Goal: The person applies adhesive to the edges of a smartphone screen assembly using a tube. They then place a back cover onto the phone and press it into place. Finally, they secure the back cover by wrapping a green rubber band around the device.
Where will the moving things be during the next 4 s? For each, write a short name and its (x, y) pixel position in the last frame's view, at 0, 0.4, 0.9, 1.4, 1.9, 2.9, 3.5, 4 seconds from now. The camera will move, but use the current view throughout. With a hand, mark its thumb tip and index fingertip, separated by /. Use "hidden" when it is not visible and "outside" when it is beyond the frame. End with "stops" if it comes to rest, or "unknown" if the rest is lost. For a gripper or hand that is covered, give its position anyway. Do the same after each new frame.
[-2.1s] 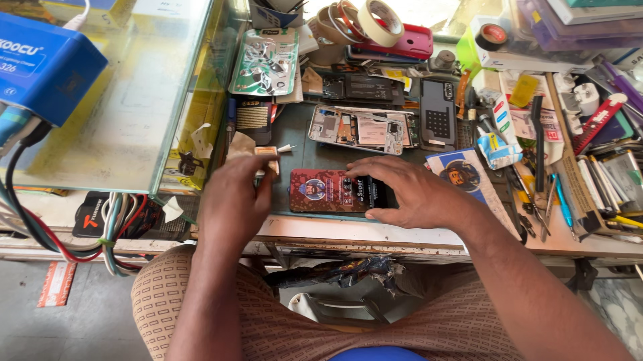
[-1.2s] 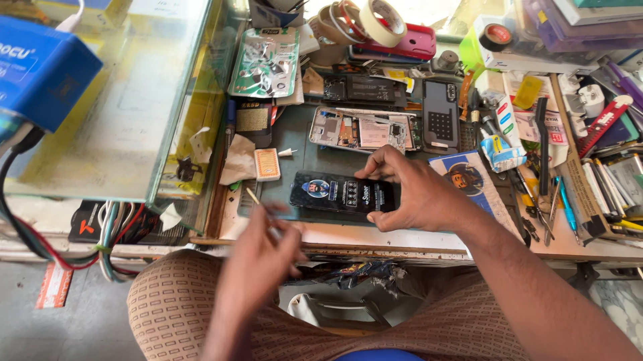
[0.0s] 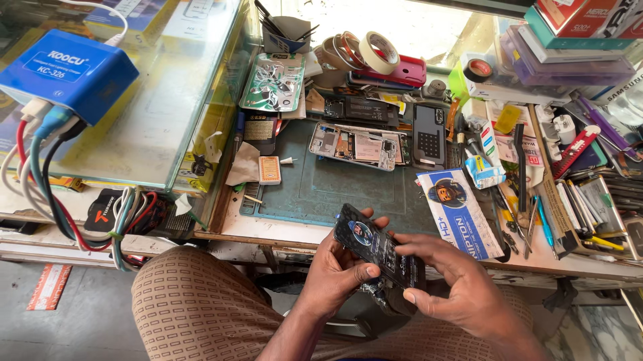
black smartphone with printed screen film: (380, 251) (376, 255) (374, 247) (373, 247) (372, 246) (372, 245) (368, 244) (393, 291)
left hand: (376, 268)/(367, 213) (378, 270)/(368, 216) (362, 246)/(361, 217) (357, 242)/(357, 218) (351, 238)/(357, 222) (341, 235)/(363, 224) (338, 235)/(356, 219) (394, 297)/(388, 250)
right hand: (408, 298)/(400, 254) (403, 300)/(388, 259) (389, 298)/(389, 245) (396, 289)/(389, 250) (392, 294)/(395, 241) (409, 277)/(423, 270) (399, 304)/(417, 261) (409, 317)/(406, 253)

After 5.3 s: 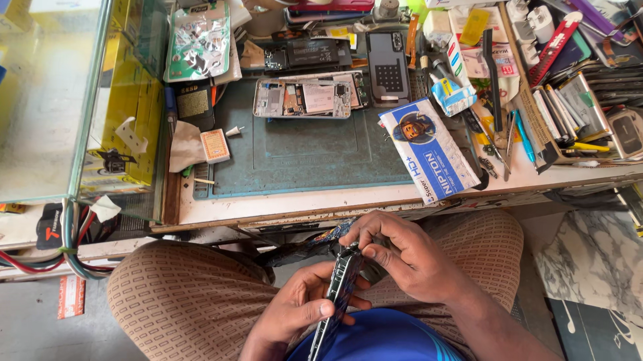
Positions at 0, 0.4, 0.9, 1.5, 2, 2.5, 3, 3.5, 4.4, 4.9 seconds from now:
black smartphone with printed screen film: (335, 301) (318, 275) (327, 263) (335, 256) (330, 252) (330, 248) (330, 247) (338, 249) (314, 240) (307, 239)
left hand: (328, 304)/(359, 273) (324, 275)/(333, 231) (337, 267)/(317, 208) (348, 270)/(319, 211) (329, 262)/(309, 202) (324, 266)/(305, 196) (321, 271)/(308, 196) (333, 285)/(311, 195) (316, 266)/(318, 202) (309, 261)/(305, 194)
right hand: (362, 250)/(366, 249) (366, 261)/(360, 226) (339, 294)/(335, 249) (346, 294)/(342, 239) (349, 284)/(351, 226) (353, 287)/(356, 224) (353, 287)/(355, 224) (360, 297)/(366, 226) (327, 283)/(337, 217) (317, 283)/(327, 220)

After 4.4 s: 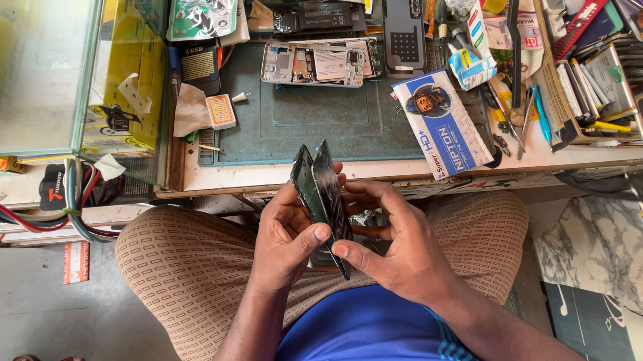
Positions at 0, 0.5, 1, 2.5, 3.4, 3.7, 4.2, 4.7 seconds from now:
black smartphone with printed screen film: (323, 206) (317, 204) (309, 197) (310, 199) (316, 206) (321, 207) (325, 205) (346, 210)
left hand: (326, 229)/(329, 169) (319, 224)/(316, 160) (306, 199)/(306, 152) (273, 186)/(316, 149) (271, 190)/(328, 158) (289, 202)/(321, 150) (299, 199)/(315, 152) (343, 212)/(330, 160)
right hand: (335, 248)/(348, 185) (325, 248)/(337, 187) (334, 236)/(338, 185) (335, 261)/(335, 218) (348, 254)/(336, 243) (343, 268)/(338, 229) (353, 250)/(343, 223) (367, 257)/(368, 228)

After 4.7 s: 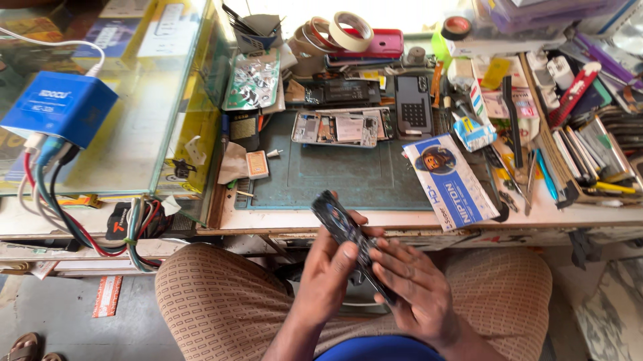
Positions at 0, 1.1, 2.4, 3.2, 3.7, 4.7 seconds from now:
black smartphone with printed screen film: (354, 246) (389, 278) (383, 294) (383, 297) (413, 289) (409, 274)
left hand: (350, 246)/(342, 201) (382, 303)/(386, 238) (388, 293)/(409, 282) (388, 297)/(384, 237) (392, 299)/(427, 239) (401, 307)/(380, 208)
right hand: (373, 291)/(373, 263) (401, 295)/(403, 250) (475, 245)/(460, 249) (415, 268)/(405, 265) (447, 279)/(426, 271) (437, 297)/(434, 286)

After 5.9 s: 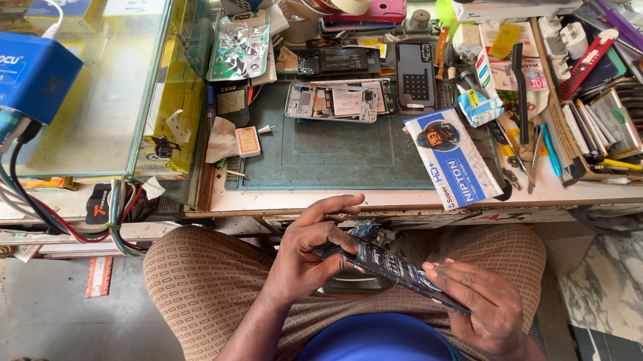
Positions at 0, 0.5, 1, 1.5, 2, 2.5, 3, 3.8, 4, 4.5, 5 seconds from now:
black smartphone with printed screen film: (400, 273) (396, 267) (401, 230) (392, 227) (399, 225) (377, 223) (364, 218) (367, 222) (367, 224) stops
black cleaning brush: (520, 90) (520, 90) (520, 90) (520, 90) (520, 90) (520, 90) (520, 90) (577, 44) (561, 60) stops
left hand: (357, 266)/(353, 251) (365, 260)/(349, 242) (382, 229)/(373, 194) (387, 206)/(399, 175) (415, 222)/(416, 180) (394, 211)/(395, 175) (363, 202)/(373, 176) (369, 204)/(387, 184) (370, 206)/(390, 190) (377, 211)/(394, 196) (375, 209)/(397, 192)
right hand: (445, 286)/(433, 268) (431, 294)/(426, 275) (444, 256)/(425, 249) (431, 253)/(408, 249) (441, 255)/(419, 252) (419, 252)/(401, 250) (493, 196)/(495, 193) (595, 57)/(605, 46) (562, 87)/(555, 84) (530, 110)/(530, 107) (533, 98)/(535, 102)

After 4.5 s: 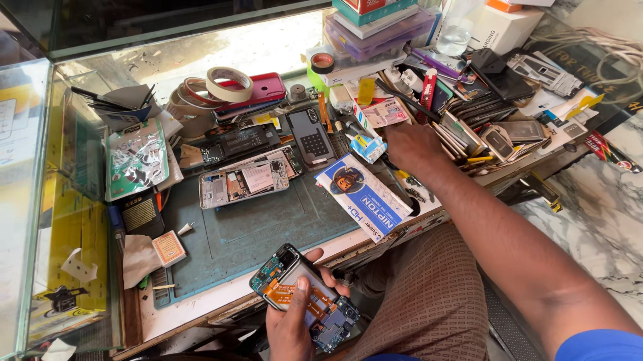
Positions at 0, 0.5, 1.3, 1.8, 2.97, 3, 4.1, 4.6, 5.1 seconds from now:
black smartphone with printed screen film: (305, 297) (302, 296) (284, 298) (278, 302) (288, 321) (290, 322) (304, 320) (283, 313) (309, 302)
green rubber band: hidden hidden (314, 202) (304, 207) (307, 248) (308, 248) (299, 286) (320, 266) (309, 269)
green rubber band: hidden hidden (317, 215) (311, 220) (298, 217) stops
left hand: (303, 279)/(316, 255) (301, 279)/(316, 253) (281, 279)/(295, 254) (277, 282)/(282, 246) (289, 302)/(308, 288) (291, 304)/(310, 290) (313, 301)/(326, 296) (290, 297)/(309, 275) (317, 314)/(313, 283)
right hand: (396, 143)/(395, 140) (393, 134)/(396, 136) (321, 208)/(323, 200) (313, 205)/(310, 198) (307, 225)/(306, 236) (311, 222)/(309, 233) (331, 281)/(331, 274) (429, 198)/(400, 221) (318, 293)/(290, 252)

